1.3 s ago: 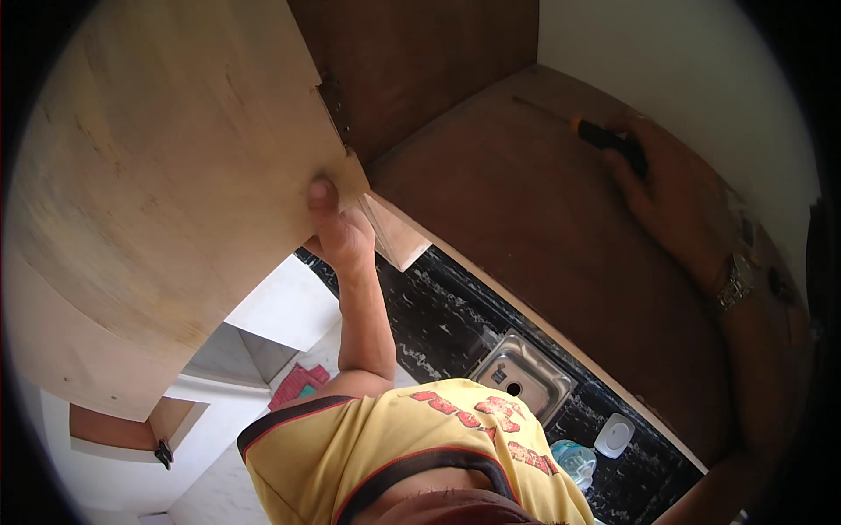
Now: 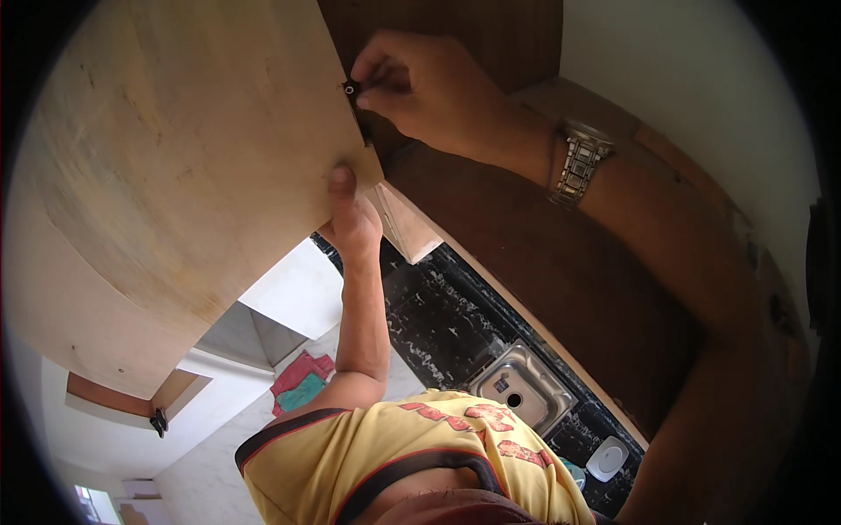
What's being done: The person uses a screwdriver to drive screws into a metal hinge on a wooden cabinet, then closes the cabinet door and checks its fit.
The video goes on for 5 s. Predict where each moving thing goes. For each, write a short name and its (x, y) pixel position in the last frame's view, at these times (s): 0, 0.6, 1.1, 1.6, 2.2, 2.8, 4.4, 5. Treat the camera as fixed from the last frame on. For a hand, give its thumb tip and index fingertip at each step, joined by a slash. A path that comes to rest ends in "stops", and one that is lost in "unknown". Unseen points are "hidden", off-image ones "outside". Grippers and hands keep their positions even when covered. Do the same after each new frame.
wooden cabinet door: (184, 177) (158, 170) (147, 178) (166, 184) (185, 190) (227, 197) hidden hidden
left hand: (342, 171)/(316, 143) (306, 201)/(302, 157) (294, 208)/(291, 159) (304, 212)/(304, 163) (320, 205)/(315, 165) (330, 191)/(319, 164) (376, 243)/(379, 228) (491, 413)/(491, 408)
right hand: (364, 97)/(365, 79) (355, 157)/(349, 138) (340, 146)/(343, 141) (349, 153)/(353, 146) (383, 162)/(391, 151) (641, 166)/(654, 163) (519, 146)/(533, 135) (302, 402)/(298, 391)

